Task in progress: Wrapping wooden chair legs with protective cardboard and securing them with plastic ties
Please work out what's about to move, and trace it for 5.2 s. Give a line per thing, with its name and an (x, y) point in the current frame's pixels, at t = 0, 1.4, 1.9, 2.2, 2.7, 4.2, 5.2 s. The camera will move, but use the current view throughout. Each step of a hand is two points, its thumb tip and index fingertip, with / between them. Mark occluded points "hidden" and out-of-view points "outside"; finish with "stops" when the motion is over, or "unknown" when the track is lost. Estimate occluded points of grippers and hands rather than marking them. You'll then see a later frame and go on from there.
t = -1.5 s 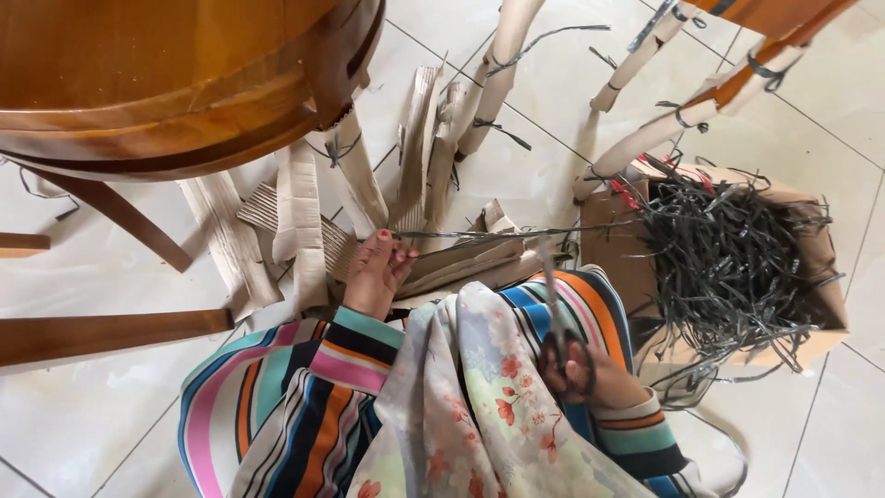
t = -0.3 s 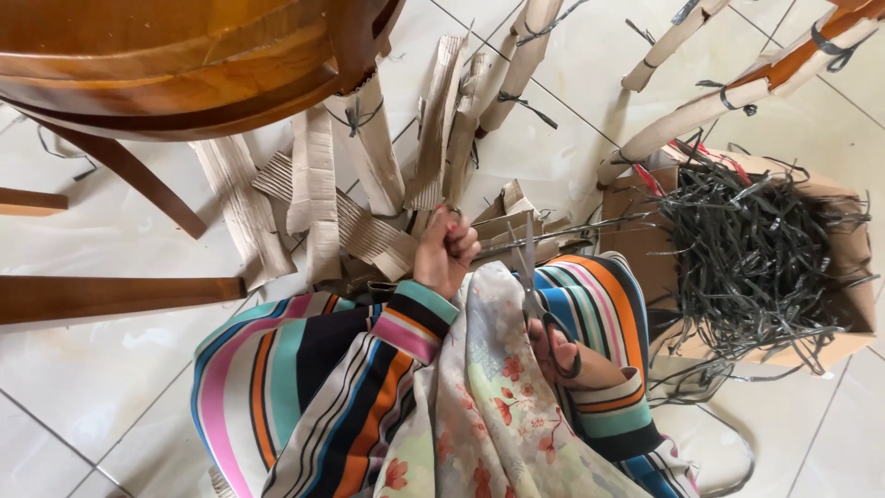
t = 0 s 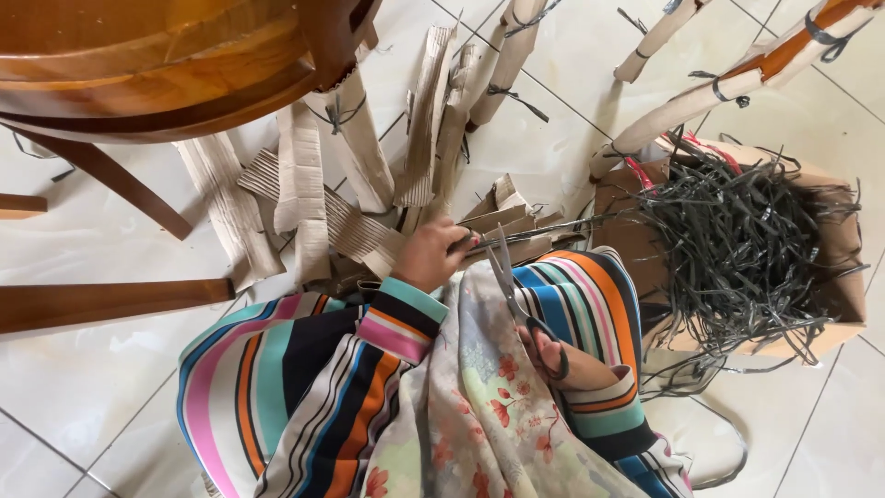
black-handled scissors: (516, 304) (507, 287) (504, 284) (501, 288) (514, 291) (530, 238) (500, 242)
black plastic tie: (484, 242) (475, 242) (504, 237) (502, 238) (501, 244) (506, 251) (485, 256)
left hand: (476, 247)/(471, 236) (454, 249)/(448, 246) (497, 242)/(468, 187) (492, 229)/(466, 198) (487, 245)/(478, 271) (487, 246)/(478, 275) (485, 279)/(528, 257)
right hand: (551, 338)/(515, 334) (520, 313)/(528, 332) (511, 326)/(518, 337) (507, 328)/(514, 339) (536, 343)/(525, 345) (532, 266)/(537, 246) (460, 277)/(473, 292)

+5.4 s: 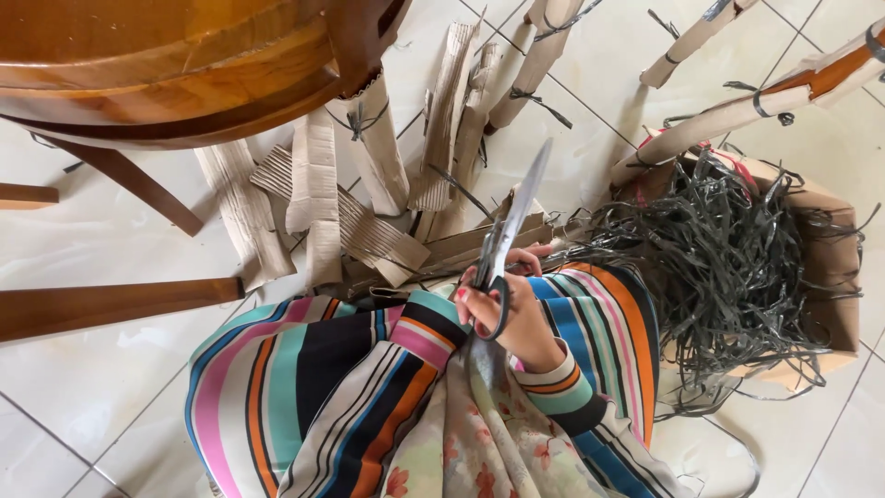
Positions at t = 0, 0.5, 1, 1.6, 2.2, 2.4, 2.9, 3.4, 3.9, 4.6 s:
black-handled scissors: (503, 252) (540, 303) (529, 314) (565, 284) (553, 299) (524, 326) (562, 284) (560, 264) (556, 263) (550, 263)
black plastic tie: (487, 260) (466, 241) (449, 236) (444, 233) (427, 222) (424, 222) stops
left hand: (492, 267)/(523, 256) (501, 226)/(511, 234) (480, 213)/(494, 220) (475, 212)/(488, 216) (454, 205)/(470, 214) (455, 206)/(470, 215) (452, 207)/(467, 214) stops
right hand: (459, 284)/(467, 313) (551, 321)/(536, 354) (538, 329)/(525, 359) (563, 293)/(535, 322) (570, 317)/(536, 342) (561, 357)/(514, 375) (609, 302)/(546, 338) (604, 278)/(545, 317) (596, 272)/(540, 310) (578, 277)/(544, 314)

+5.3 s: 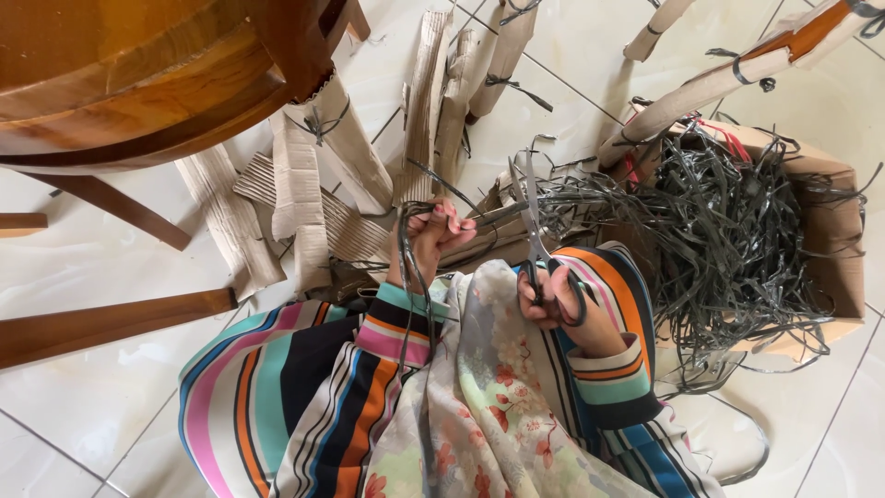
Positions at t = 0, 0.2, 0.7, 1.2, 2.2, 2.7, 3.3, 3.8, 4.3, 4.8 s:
black-handled scissors: (536, 242) (535, 242) (514, 253) (516, 193) (451, 163) stops
black plastic tie: (408, 214) (413, 216) (389, 212) (364, 245) (422, 213) (449, 186) (453, 198) (432, 192) (422, 212) (420, 218)
left hand: (435, 203)/(451, 217) (441, 204)/(456, 219) (411, 196)/(430, 206) (368, 233)/(387, 234) (402, 253)/(400, 264) (406, 274)/(402, 292) (405, 242)/(405, 239) (405, 221)/(414, 222) (413, 226)/(426, 232) (411, 224)/(416, 199)
right hand: (568, 257)/(530, 292) (563, 257)/(530, 292) (518, 253)/(527, 292) (520, 214)/(527, 221) (437, 197)/(425, 196) (456, 173)/(458, 173) (468, 164)/(469, 164) (467, 176)/(476, 184) (423, 199)/(425, 193) (419, 223)/(421, 215)

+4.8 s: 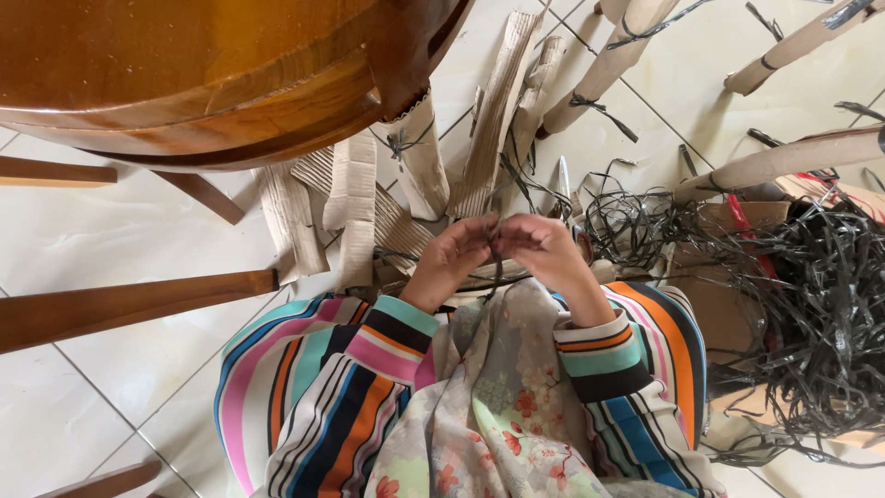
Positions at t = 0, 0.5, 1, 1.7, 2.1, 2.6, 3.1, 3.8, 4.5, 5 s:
black plastic tie: (495, 242) (493, 230) (500, 224) (553, 180) (470, 201) (467, 203) (521, 243) (548, 218) (451, 139) (475, 134)
long corrugated cardboard strip: (496, 115) (496, 115) (496, 115) (496, 115) (496, 115) (486, 136) (484, 196) (498, 200) (475, 191) (475, 191)
left hand: (485, 246)/(494, 220) (487, 239)/(491, 234) (481, 237)/(491, 238) (490, 263)/(500, 245) (480, 271)/(486, 256) (447, 239)/(437, 187) (439, 249)/(449, 234) (470, 269)/(469, 262) (393, 184)/(395, 168) (391, 169)/(375, 127)
right hand: (494, 247)/(497, 240) (499, 252)/(496, 226) (512, 221)/(511, 222) (537, 194)/(523, 201) (477, 214)/(503, 194) (491, 224)/(508, 167) (501, 275)/(508, 236) (554, 255)/(547, 214) (485, 135)/(473, 143) (472, 120)/(471, 134)

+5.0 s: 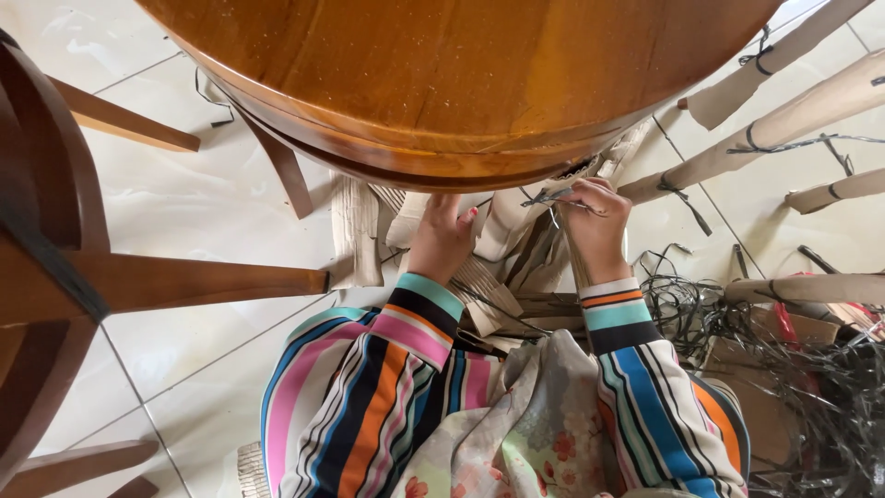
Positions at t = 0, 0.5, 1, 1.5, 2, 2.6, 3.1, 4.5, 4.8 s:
black plastic tie: (564, 202) (556, 200) (497, 253) (491, 260) (506, 264) (501, 246) (495, 252) (490, 257) (502, 254)
left hand: (470, 213)/(464, 170) (463, 208)/(464, 195) (457, 241)/(462, 250) (483, 280)/(477, 286) (512, 264)/(526, 263) (502, 251)/(503, 249) (488, 242)/(504, 233) (474, 262)/(486, 271) (466, 247)/(478, 251)
right hand: (563, 188)/(562, 202) (556, 187)/(565, 201) (539, 225)/(531, 221) (511, 266)/(501, 259) (506, 288)/(493, 283) (509, 260)/(508, 264) (504, 261)/(491, 252) (507, 267)/(500, 258) (522, 263)/(517, 263)

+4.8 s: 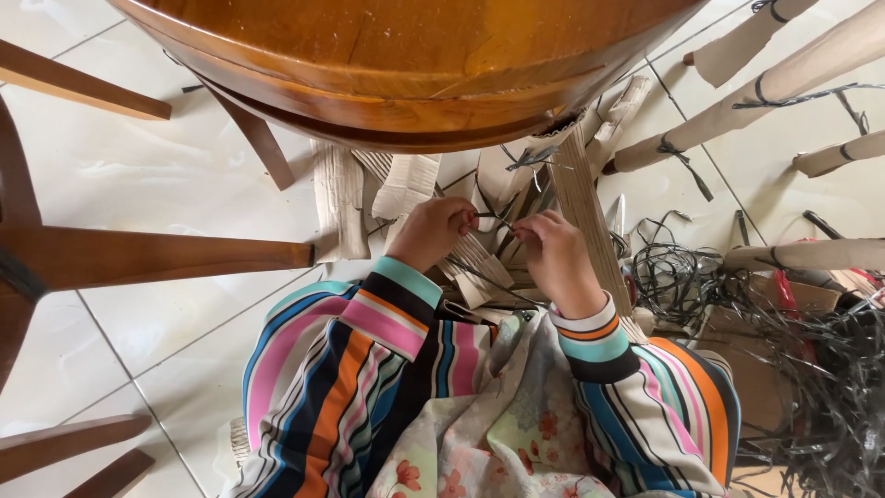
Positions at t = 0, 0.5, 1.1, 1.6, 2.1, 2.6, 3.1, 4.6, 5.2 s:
black plastic tie: (498, 221) (486, 217) (496, 200) (502, 201) (498, 209) (491, 205) (497, 205) (494, 211) (496, 214)
left hand: (461, 215)/(473, 219) (466, 204)/(479, 218) (471, 202)/(480, 218) (481, 207)/(492, 209) (491, 219)/(502, 212) (490, 210)/(493, 220) (489, 210)/(489, 204) (485, 219)/(460, 190) (480, 216)/(458, 195)
right hand: (518, 230)/(513, 230) (497, 241)/(494, 250) (521, 212)/(523, 223) (520, 216)/(520, 226) (487, 240)/(483, 245) (511, 216)/(494, 207) (511, 216)/(501, 211) (503, 219)/(500, 218) (507, 219)/(509, 225)

